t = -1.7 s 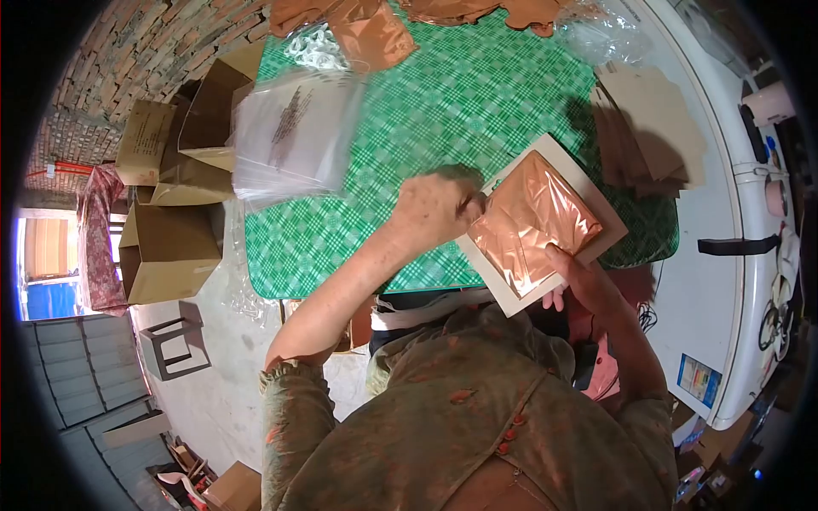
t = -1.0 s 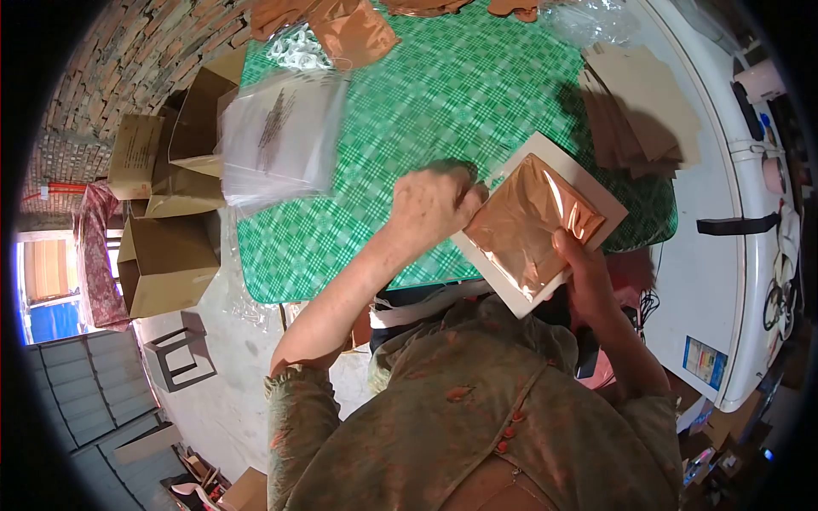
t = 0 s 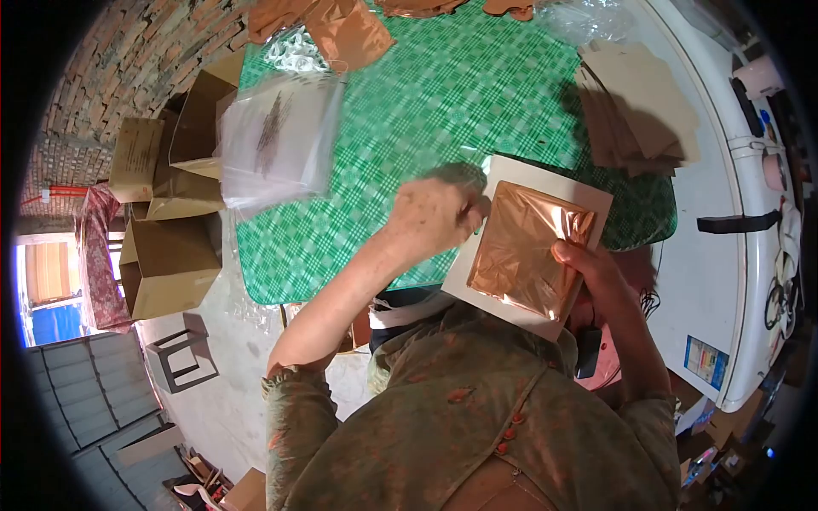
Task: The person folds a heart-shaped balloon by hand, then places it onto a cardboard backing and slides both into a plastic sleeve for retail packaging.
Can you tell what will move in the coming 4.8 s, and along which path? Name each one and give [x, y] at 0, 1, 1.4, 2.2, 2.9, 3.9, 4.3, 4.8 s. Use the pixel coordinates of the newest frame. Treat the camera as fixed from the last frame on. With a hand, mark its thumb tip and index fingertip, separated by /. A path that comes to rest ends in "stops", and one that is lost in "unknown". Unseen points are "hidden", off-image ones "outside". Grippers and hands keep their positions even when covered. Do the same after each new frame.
folded copper foil balloon on cardboard backing: [530, 249] [502, 237] [500, 206] [409, 238] [407, 228] [436, 251] [448, 289] [453, 321]
clear plastic sleeve with warning text: [419, 158] [402, 177] [407, 143] [370, 141] [377, 136] [403, 179] [430, 207] [446, 240]
left hand: [472, 207]/[464, 206] [474, 199]/[458, 193] [448, 160]/[422, 146] [362, 251]/[361, 240] [355, 249]/[357, 235] [391, 259]/[392, 244] [397, 296]/[402, 279] [388, 322]/[395, 291]
right hand: [559, 245]/[546, 236] [514, 244]/[504, 239] [524, 223]/[506, 219] [489, 316]/[485, 321] outside [485, 209]/[502, 205] [535, 238]/[528, 220] [521, 292]/[528, 306]

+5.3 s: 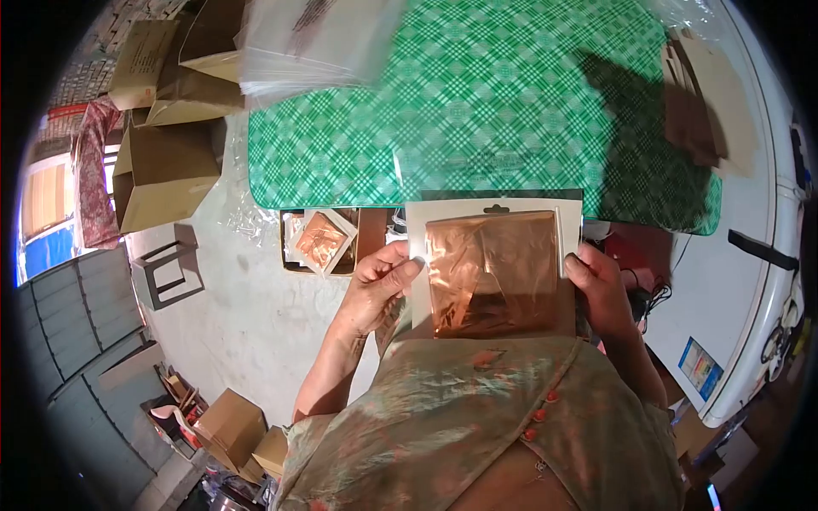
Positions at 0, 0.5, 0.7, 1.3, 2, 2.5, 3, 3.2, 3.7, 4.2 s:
folded copper foil balloon on cardboard backing: [493, 272] [489, 270] [490, 270] [487, 264] [493, 214] [492, 196] [494, 191] [492, 191] [495, 183] [509, 152]
clear plastic sleeve with warning text: [489, 189] [485, 208] [485, 215] [485, 235] [492, 201] [493, 184] [494, 190] [492, 191] [495, 185] [509, 155]
left hand: [412, 265]/[422, 246] [419, 275]/[429, 259] [420, 285]/[431, 262] [417, 303]/[430, 283] [421, 267]/[427, 239] [448, 264]/[441, 225] [437, 264]/[445, 237] [440, 262]/[446, 244] [456, 268]/[449, 221] [463, 229]/[462, 209]
right hand: [567, 258]/[568, 277] [561, 259]/[559, 275] [559, 273]/[549, 254] [556, 276]/[555, 291] [569, 240]/[553, 255] [564, 243]/[544, 219] [568, 243]/[552, 255] [563, 245]/[551, 253] [563, 246]/[551, 237] [577, 224]/[568, 219]

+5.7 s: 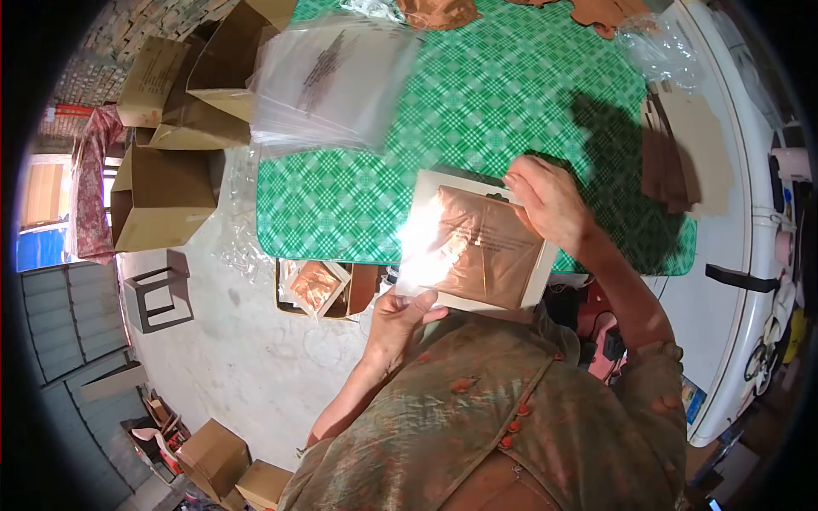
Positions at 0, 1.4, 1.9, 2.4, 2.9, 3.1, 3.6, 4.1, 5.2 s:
folded copper foil balloon on cardboard backing: [482, 245] [485, 247] [478, 224] [499, 194] [504, 165] stops
clear plastic sleeve with warning text: [482, 245] [485, 247] [478, 227] [499, 196] [504, 168] stops
left hand: [430, 295]/[429, 281] [434, 296]/[433, 275] [444, 289]/[439, 266] [463, 253]/[466, 247] [452, 248]/[446, 236] [432, 244]/[414, 224] [514, 229]/[537, 195] [514, 232]/[540, 192] [518, 223]/[552, 201]
right hand: [506, 182]/[513, 182] [478, 182]/[485, 175] unknown

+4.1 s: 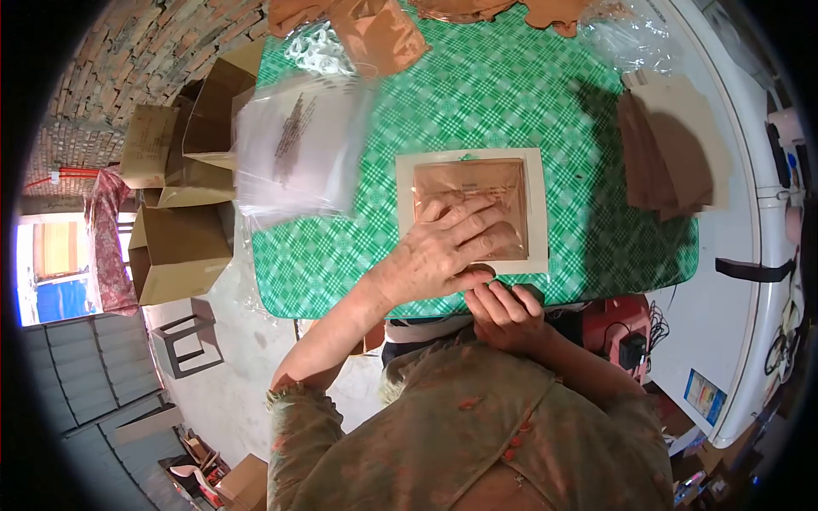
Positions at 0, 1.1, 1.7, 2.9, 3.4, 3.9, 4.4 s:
folded copper foil balloon on cardboard backing: [470, 211] [470, 211] [470, 211] [470, 211] [473, 236] [470, 245] [471, 249]
clear plastic sleeve with warning text: [470, 215] [470, 215] [470, 215] [470, 215] [472, 240] [470, 247] [471, 248]
left hand: [486, 278]/[507, 234] [491, 267]/[523, 240] [503, 281]/[527, 239] [502, 277]/[525, 235] [499, 320]/[524, 263] [414, 319]/[423, 298] [421, 318]/[422, 309]
right hand: [479, 316]/[468, 292] [489, 332]/[478, 310] [545, 323]/[542, 301] [498, 374]/[504, 376] [547, 341]/[557, 305] [548, 317]/[530, 302] [544, 305]/[543, 301]

